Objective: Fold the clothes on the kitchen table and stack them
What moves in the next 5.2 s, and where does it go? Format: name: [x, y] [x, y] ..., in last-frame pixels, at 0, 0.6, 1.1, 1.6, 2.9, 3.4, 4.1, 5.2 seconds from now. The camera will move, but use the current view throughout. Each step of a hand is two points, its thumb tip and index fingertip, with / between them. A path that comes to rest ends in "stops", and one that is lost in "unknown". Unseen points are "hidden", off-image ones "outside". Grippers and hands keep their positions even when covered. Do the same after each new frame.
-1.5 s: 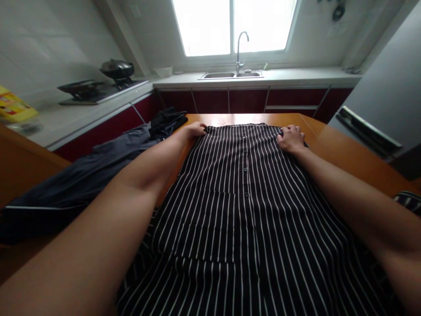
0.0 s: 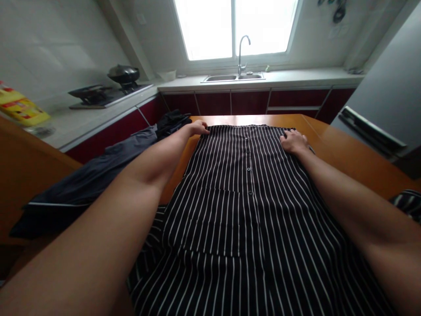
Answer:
black shirt with white stripes: [249, 219] [248, 219] [248, 220] [249, 220] [248, 217] [248, 214] [249, 211] [248, 206]
right hand: [281, 136]/[285, 132] [282, 136]/[285, 133] [282, 136]/[285, 133] [282, 136]/[285, 133] [299, 126]/[302, 123] unknown

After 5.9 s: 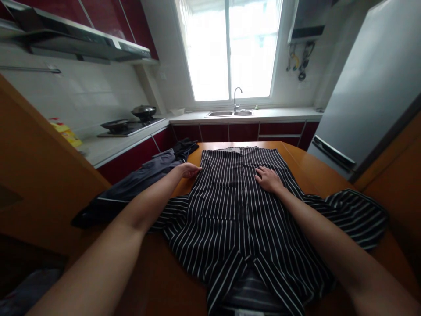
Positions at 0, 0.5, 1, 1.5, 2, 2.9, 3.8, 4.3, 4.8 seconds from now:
black shirt with white stripes: [245, 212] [244, 212] [244, 211] [244, 211] [244, 211] [241, 235] [240, 235] [244, 231] [241, 231]
right hand: [256, 176]/[256, 170] [256, 176]/[257, 170] [256, 176]/[257, 170] [256, 176]/[257, 170] [260, 175]/[258, 170] outside [232, 160]/[233, 159] [230, 159]/[232, 158] [232, 155]/[233, 153]

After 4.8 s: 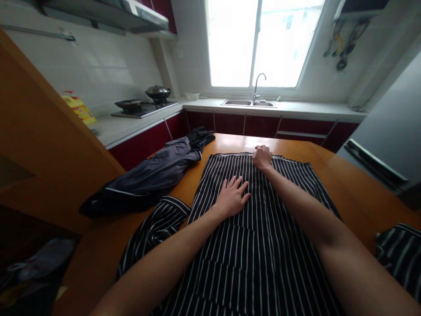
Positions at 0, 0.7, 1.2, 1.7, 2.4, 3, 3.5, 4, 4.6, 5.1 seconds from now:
black shirt with white stripes: [258, 239] [254, 243] [254, 243] [254, 243] [254, 243] [258, 248] [259, 250] [258, 251] stops
left hand: [250, 194]/[248, 182] [246, 191]/[245, 180] [247, 196]/[241, 182] [222, 186]/[212, 176] [211, 189]/[203, 178] [201, 201]/[198, 199] [206, 193]/[197, 196] [196, 195]/[189, 197] [223, 201]/[212, 187] [222, 221]/[226, 203]
right hand: [255, 152]/[255, 149] [239, 161]/[238, 153] [277, 191]/[279, 181] stops

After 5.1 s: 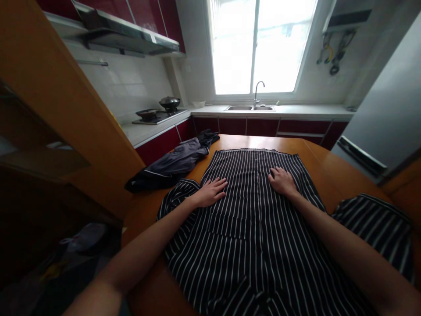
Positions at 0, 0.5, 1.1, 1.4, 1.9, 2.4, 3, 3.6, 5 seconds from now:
left hand: [225, 194]/[228, 184] [170, 197]/[170, 194] [157, 201]/[156, 190] [158, 225]/[161, 219] [194, 202]/[194, 201] [203, 198]/[200, 203] [202, 197]/[198, 202] [203, 188]/[203, 185] [235, 172]/[234, 166]
right hand: [270, 175]/[271, 169] [270, 175]/[272, 170] [270, 175]/[272, 170] [270, 175]/[272, 171] [270, 175]/[272, 171] [270, 175]/[272, 171] [270, 175]/[271, 171] [270, 175]/[271, 170] [253, 177]/[254, 169]

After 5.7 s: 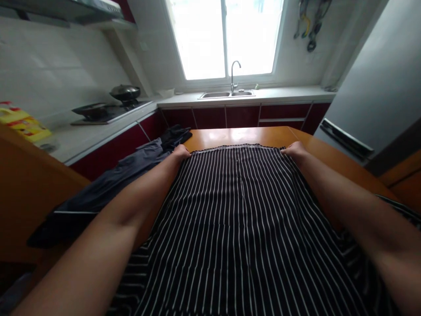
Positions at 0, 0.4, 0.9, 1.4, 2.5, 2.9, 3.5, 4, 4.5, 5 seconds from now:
black shirt with white stripes: [241, 235] [240, 230] [238, 228] [238, 228] [238, 228] [238, 228] [238, 228] [238, 228] [235, 221] [235, 223]
left hand: [194, 149]/[187, 148] [197, 144]/[192, 143] [229, 154]/[226, 149] [242, 172]/[240, 160] unknown

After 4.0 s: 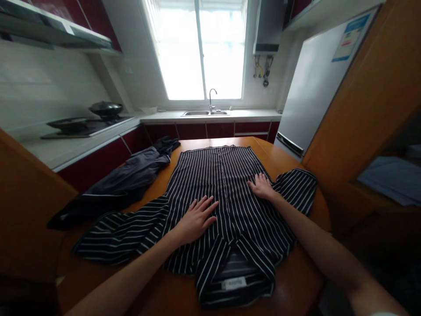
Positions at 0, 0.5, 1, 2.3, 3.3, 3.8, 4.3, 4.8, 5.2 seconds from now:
right hand: [248, 180]/[256, 174] [309, 181]/[314, 180] [310, 176]/[313, 171] [255, 176]/[255, 178] [262, 179]/[261, 179] [261, 170]/[260, 169] [238, 191]/[235, 178] [270, 179]/[267, 171] [265, 169]/[262, 166]

